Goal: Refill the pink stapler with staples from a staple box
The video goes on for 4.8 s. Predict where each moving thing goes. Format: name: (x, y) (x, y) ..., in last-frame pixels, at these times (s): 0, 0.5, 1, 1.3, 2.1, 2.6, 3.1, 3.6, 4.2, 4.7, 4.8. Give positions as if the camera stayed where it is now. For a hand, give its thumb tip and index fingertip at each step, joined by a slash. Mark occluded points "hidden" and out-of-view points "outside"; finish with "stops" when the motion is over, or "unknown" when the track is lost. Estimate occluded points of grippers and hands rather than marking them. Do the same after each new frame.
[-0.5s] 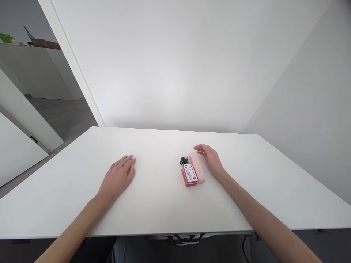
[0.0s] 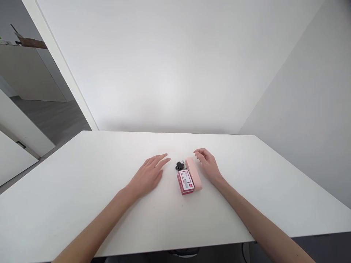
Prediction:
black binder clips: (179, 166) (172, 165) (121, 158) (97, 160) (92, 160) (92, 160) (93, 159) (90, 162) stops
red and white staple box: (186, 180) (186, 180) (186, 180) (186, 180) (186, 180) (186, 180) (186, 180) (186, 180) (184, 178) (135, 162) (125, 163)
red and white staple box: (185, 188) (185, 188) (185, 188) (185, 188) (185, 188) (185, 188) (185, 188) (185, 188) (184, 185) (136, 168) (127, 170)
red and white staple box: (185, 193) (185, 193) (185, 193) (185, 193) (185, 193) (185, 193) (185, 193) (185, 193) (184, 190) (139, 171) (131, 172)
left hand: (160, 170)/(170, 161) (169, 169)/(177, 164) (121, 159)/(123, 154) (99, 161)/(101, 156) (91, 163)/(97, 156) (93, 163)/(97, 156) (94, 163)/(97, 157) (158, 181)/(158, 163) (187, 192)/(178, 161) (141, 173)/(126, 153) (132, 175)/(118, 155)
right hand: (197, 153)/(195, 155) (198, 152)/(197, 156) (198, 153)/(197, 157) (197, 154)/(196, 158) (197, 154)/(196, 159) (197, 153)/(202, 162) (195, 155)/(201, 163) (194, 154)/(199, 162) (194, 154)/(200, 162) (193, 156)/(198, 165) (193, 157)/(199, 165)

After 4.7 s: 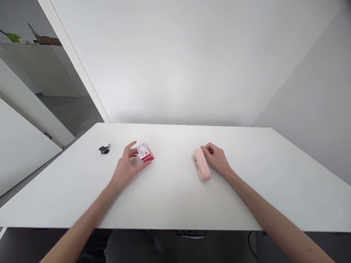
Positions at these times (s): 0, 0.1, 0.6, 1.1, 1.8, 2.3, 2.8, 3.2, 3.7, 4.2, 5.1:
pink stapler: (201, 164) (201, 164) (201, 164) (201, 164) (201, 164) (201, 164) (199, 167) (197, 164) (195, 164) stops
red and white staple box: (144, 150) (136, 151) (109, 162) (90, 165) (91, 169) stops
red and white staple box: (146, 156) (138, 157) (110, 170) (105, 166) stops
red and white staple box: (149, 159) (141, 159) (126, 163) (126, 163) (127, 165) (116, 155) stops
left hand: (150, 160)/(136, 142) (143, 162)/(128, 143) (116, 172)/(101, 153) (102, 168)/(83, 157) (126, 172)/(131, 164) (120, 162)/(121, 156) (145, 166)/(149, 162) (179, 165)/(181, 160) (187, 171)/(186, 167) stops
right hand: (201, 146)/(206, 155) (201, 147)/(207, 155) (200, 149)/(206, 157) (200, 149)/(206, 157) (201, 150)/(205, 157) (201, 148)/(204, 156) (194, 164)/(193, 163) (194, 162)/(193, 165) (191, 170)/(188, 165) stops

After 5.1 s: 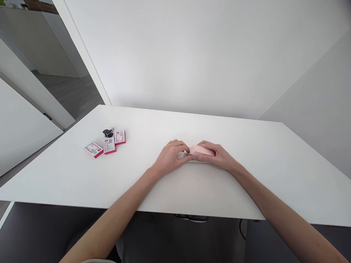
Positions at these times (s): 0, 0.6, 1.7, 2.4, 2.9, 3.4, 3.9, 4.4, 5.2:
pink stapler: (201, 153) (200, 153) (200, 153) (201, 154) (202, 154) (205, 155) (206, 155) (208, 155) (202, 156)
left hand: (196, 158)/(190, 156) (197, 158)/(191, 157) (195, 161)/(191, 160) (196, 156)/(190, 156) (196, 160)/(192, 160) (196, 160)/(192, 158) (196, 160)/(193, 156) (195, 158)/(194, 153) (201, 158)/(203, 158)
right hand: (197, 157)/(194, 154) (198, 157)/(194, 155) (199, 155)/(200, 156) (199, 156)/(198, 155) (204, 151)/(198, 151) (210, 149)/(207, 150) (217, 144)/(214, 145) (237, 131)/(212, 139) (219, 138)/(213, 140)

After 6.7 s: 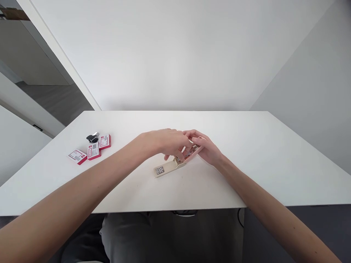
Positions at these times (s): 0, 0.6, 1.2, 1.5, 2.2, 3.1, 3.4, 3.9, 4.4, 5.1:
pink stapler: (180, 161) (180, 162) (183, 161) (187, 161) (179, 170) (183, 184) (188, 177) (189, 167) stops
red and white staple box: (105, 141) (105, 141) (105, 141) (105, 141) (105, 141) (105, 141) (106, 145) (122, 151) (140, 181) (138, 188)
strip of metal staples: hidden (190, 152) (170, 189) (166, 177) (160, 182) (145, 185) (157, 181) (156, 187) (155, 197) (149, 211)
left hand: (184, 160)/(182, 160) (190, 153)/(186, 154) (172, 186)/(167, 188) (169, 173)/(165, 176) (159, 180)/(159, 183) (116, 167)/(117, 162) (108, 155)/(103, 144) (126, 159)/(122, 144) (140, 199)/(141, 173) (137, 200)/(139, 184)
right hand: (191, 139)/(186, 140) (192, 138)/(185, 139) (197, 131)/(198, 134) (199, 130)/(201, 134) (168, 204)/(171, 194) (144, 188)/(149, 186) (157, 185)/(162, 183) (158, 190)/(161, 190) (157, 198)/(159, 199) (152, 212)/(155, 214)

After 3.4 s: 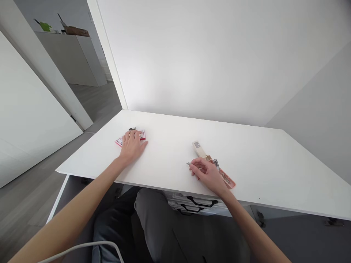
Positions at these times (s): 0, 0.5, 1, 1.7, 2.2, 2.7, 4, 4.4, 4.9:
red and white staple box: (142, 135) (155, 141) (170, 165) (173, 167) (174, 172) (174, 170) (174, 174) (174, 173) (135, 154)
strip of metal staples: (189, 164) (187, 168) (187, 174) (184, 182) (188, 173) (168, 169) hidden hidden hidden
left hand: (146, 141)/(142, 133) (160, 147)/(157, 135) (173, 175)/(172, 158) (174, 173)/(173, 164) (175, 178)/(175, 163) (166, 164)/(168, 157) (168, 166)/(172, 161) (174, 177)/(171, 168) (135, 156)/(127, 156)
right hand: (190, 165)/(190, 167) (190, 170)/(190, 172) (189, 175)/(189, 177) (188, 182)/(187, 185) (191, 174)/(190, 175) (171, 170)/(170, 172) (183, 179)/(181, 173) (184, 180)/(182, 172) (232, 180)/(230, 179)

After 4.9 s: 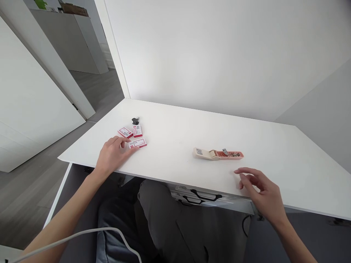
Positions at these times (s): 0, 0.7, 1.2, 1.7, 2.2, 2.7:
pink stapler: (218, 154) (218, 153) (215, 152) (206, 153) (200, 153) (175, 135)
left hand: (138, 146)/(129, 146) (186, 162)/(186, 151) (195, 151)/(194, 147) (197, 158)/(196, 153) (196, 161)/(194, 154) (171, 145)/(166, 142)
right hand: (241, 176)/(238, 174) (240, 158)/(238, 151) (239, 151)/(238, 143) (209, 150)/(210, 143) (196, 156)/(198, 152) (220, 160)/(218, 151)

